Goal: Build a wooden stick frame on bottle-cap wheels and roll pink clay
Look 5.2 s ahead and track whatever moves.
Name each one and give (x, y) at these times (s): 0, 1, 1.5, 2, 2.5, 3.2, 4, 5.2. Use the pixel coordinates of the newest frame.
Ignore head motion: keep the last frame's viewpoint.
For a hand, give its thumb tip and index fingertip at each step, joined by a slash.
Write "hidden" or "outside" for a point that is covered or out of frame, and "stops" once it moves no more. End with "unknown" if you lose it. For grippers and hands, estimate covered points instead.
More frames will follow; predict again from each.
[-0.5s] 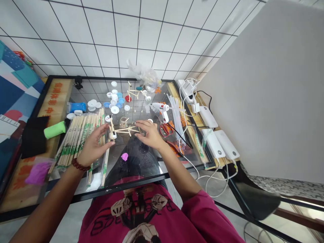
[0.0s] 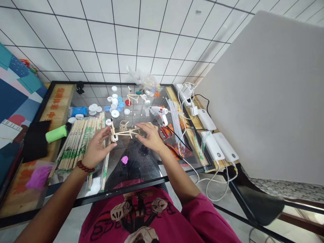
pink clay lump: (125, 160) (125, 160) (126, 162) (126, 187) (127, 187) (122, 186) (122, 182) (127, 189)
left hand: (117, 142)/(111, 126) (91, 154)/(89, 156) (112, 178)/(114, 175) (125, 191)/(126, 179) (126, 190)/(127, 180) (119, 190)/(119, 183) (124, 185)/(126, 173) (124, 188)/(122, 175)
right hand: (137, 135)/(135, 126) (141, 142)/(138, 140) (125, 167)/(123, 162) (127, 192)/(123, 183) (128, 193)/(124, 187) (121, 192)/(118, 187) (123, 190)/(121, 183) (122, 196)/(124, 185)

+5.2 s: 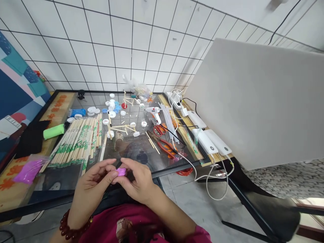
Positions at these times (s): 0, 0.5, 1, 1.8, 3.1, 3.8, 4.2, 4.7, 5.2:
pink clay lump: (121, 172) (99, 158) (89, 129) (96, 156) (123, 153) (125, 162) stops
small pink clay scrap: hidden hidden hidden hidden hidden hidden (114, 176) (123, 185) (120, 180)
plastic bag of pink clay: (29, 171) (29, 171) (29, 171) (29, 171) (29, 171) (29, 171) (29, 171) (34, 169) (71, 184)
left hand: (118, 170)/(116, 161) (106, 158)/(106, 152) (97, 132)/(96, 122) (99, 155)/(98, 145) (109, 171)/(111, 162) (141, 198)/(146, 174) (119, 176)/(117, 158) (32, 164)/(21, 162) (66, 195)/(62, 174)
right hand: (116, 177)/(118, 165) (122, 160)/(122, 147) (146, 134)/(141, 121) (141, 147)/(137, 134) (129, 154)/(122, 150) (142, 165)/(141, 143) (118, 187)/(110, 175) (125, 178)/(113, 184) (106, 193)/(104, 177)

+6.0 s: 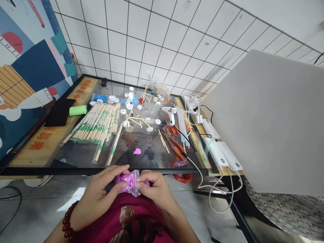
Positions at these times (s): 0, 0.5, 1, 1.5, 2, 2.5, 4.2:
small pink clay scrap: (147, 182) (149, 189) (152, 186) (152, 177) hidden hidden hidden
plastic bag of pink clay: (129, 182) (134, 189) (131, 188) (130, 179) (131, 183) (132, 181) (96, 154)
left hand: (124, 178)/(131, 166) (119, 189)/(131, 192) (130, 187)/(139, 177) (127, 177)/(133, 168) (132, 185)/(138, 178) (136, 182)/(139, 174) (92, 153)/(96, 142)
right hand: (133, 184)/(135, 191) (134, 192)/(136, 197) (136, 187)/(140, 196) (153, 183)/(146, 168) (145, 192)/(128, 191) (136, 184)/(138, 180) (129, 178)/(129, 163)

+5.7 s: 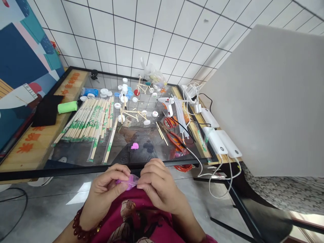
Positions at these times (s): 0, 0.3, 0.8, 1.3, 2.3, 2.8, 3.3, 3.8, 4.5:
plastic bag of pink clay: (128, 182) (130, 186) (133, 178) (136, 177) (134, 183) (127, 182) (85, 170) (32, 155) (32, 155)
left hand: (128, 182)/(128, 182) (128, 176)/(127, 181) (131, 174)/(131, 174) (135, 174)/(136, 174) (132, 179)/(133, 186) (123, 179)/(124, 185) unknown
right hand: (140, 184)/(136, 183) (137, 177)/(137, 182) (137, 173)/(136, 175) (141, 167)/(140, 174) (133, 175)/(135, 182) (131, 175)/(134, 180) (135, 151)/(135, 141) (123, 170)/(112, 168) (96, 182)/(108, 141)

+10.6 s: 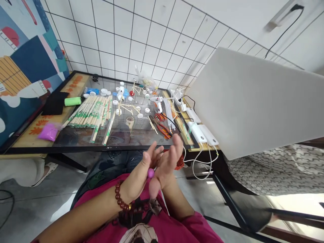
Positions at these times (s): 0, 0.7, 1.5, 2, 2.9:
pink clay lump: (150, 173) hidden hidden (134, 141) hidden

